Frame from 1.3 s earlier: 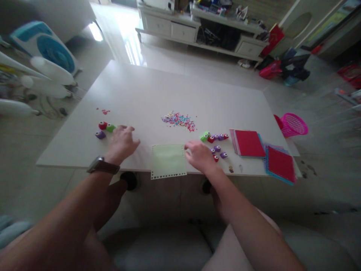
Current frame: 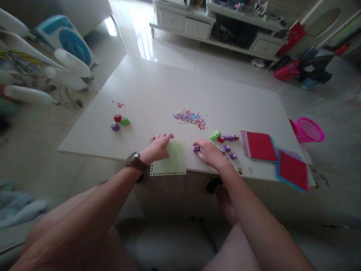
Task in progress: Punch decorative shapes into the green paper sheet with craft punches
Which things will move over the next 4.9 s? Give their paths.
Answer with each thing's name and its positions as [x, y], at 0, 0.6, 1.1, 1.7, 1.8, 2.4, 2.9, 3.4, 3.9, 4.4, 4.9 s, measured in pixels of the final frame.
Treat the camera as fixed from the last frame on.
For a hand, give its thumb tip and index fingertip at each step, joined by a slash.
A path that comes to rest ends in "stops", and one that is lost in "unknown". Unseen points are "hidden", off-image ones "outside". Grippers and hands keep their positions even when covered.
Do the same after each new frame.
purple craft punch: [196, 149] [193, 152] [192, 153] [191, 155] [191, 156] [190, 158] [189, 158] [189, 158] [189, 158] [195, 153] [200, 154]
left hand: [167, 154]/[173, 140] [173, 146]/[175, 146] [173, 146]/[175, 146] [173, 145]/[175, 146] [173, 145]/[175, 146] [182, 161]/[178, 156] [183, 161]/[178, 156] [191, 157]/[179, 156] [191, 154]/[179, 155] [182, 161]/[178, 155] [182, 161]/[178, 156]
right hand: [199, 150]/[194, 148] [196, 155]/[192, 155] [195, 156]/[192, 155] [194, 158]/[191, 157] [194, 159]/[190, 158] [191, 157]/[190, 158] [189, 157]/[188, 157] [188, 158]/[188, 157] [187, 158]/[188, 157] [195, 155]/[194, 151] [203, 153]/[199, 151]

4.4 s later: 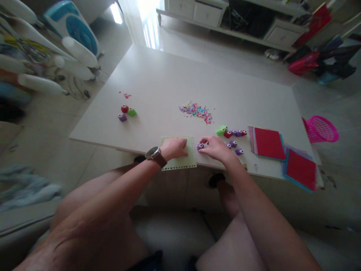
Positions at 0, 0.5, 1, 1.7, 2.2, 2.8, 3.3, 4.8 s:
purple craft punch: [201, 147] [206, 148] [204, 147] [198, 142] [158, 130] [145, 123] [134, 117] [134, 117]
left hand: [187, 154]/[183, 149] [186, 154]/[183, 149] [187, 154]/[183, 149] [198, 147]/[194, 140] [158, 131]/[160, 126] [158, 127]/[159, 127] [166, 133]/[165, 127] [181, 144]/[167, 125]
right hand: [200, 149]/[199, 145] [208, 148]/[204, 145] [206, 148]/[197, 141] [201, 147]/[198, 142] [183, 157]/[176, 154] [168, 181]/[165, 179] [165, 192]/[163, 191] [170, 198]/[169, 199]

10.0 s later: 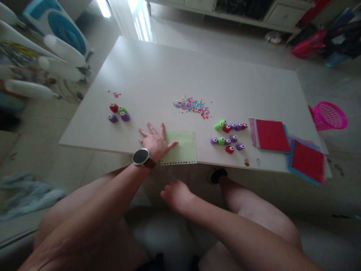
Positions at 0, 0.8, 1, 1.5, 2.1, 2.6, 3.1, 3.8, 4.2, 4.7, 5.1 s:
light green paper sheet: [179, 147] [179, 147] [179, 147] [178, 150] [175, 148] [174, 151] [175, 151] stops
purple craft punch: [214, 141] [214, 141] [214, 141] [214, 140] [210, 143] [202, 143] [196, 147] [196, 148] [196, 149] [195, 151] [193, 152]
left hand: [178, 142]/[161, 123] [178, 142]/[162, 123] [175, 138]/[162, 124] [179, 150]/[182, 131] [175, 146]/[180, 133] [176, 140]/[180, 134] [175, 139]/[181, 133] [175, 139]/[181, 132] [177, 139]/[181, 129] [185, 153]/[181, 149] [185, 152]/[181, 148]
right hand: [169, 199]/[168, 199] [169, 199]/[168, 200] [170, 197]/[169, 195] [214, 140]/[212, 137] [211, 144]/[209, 143] [202, 145]/[203, 144] [196, 150]/[198, 148] [196, 150]/[198, 149] [195, 152]/[196, 151] [194, 150]/[194, 151] [192, 152]/[191, 152]

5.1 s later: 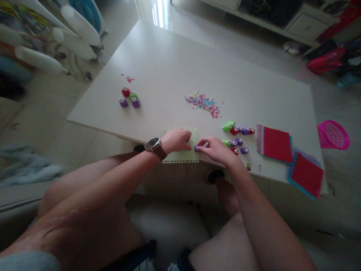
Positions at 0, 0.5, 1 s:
left hand: [190, 148]/[186, 143] [201, 147]/[186, 145] [198, 146]/[186, 145]

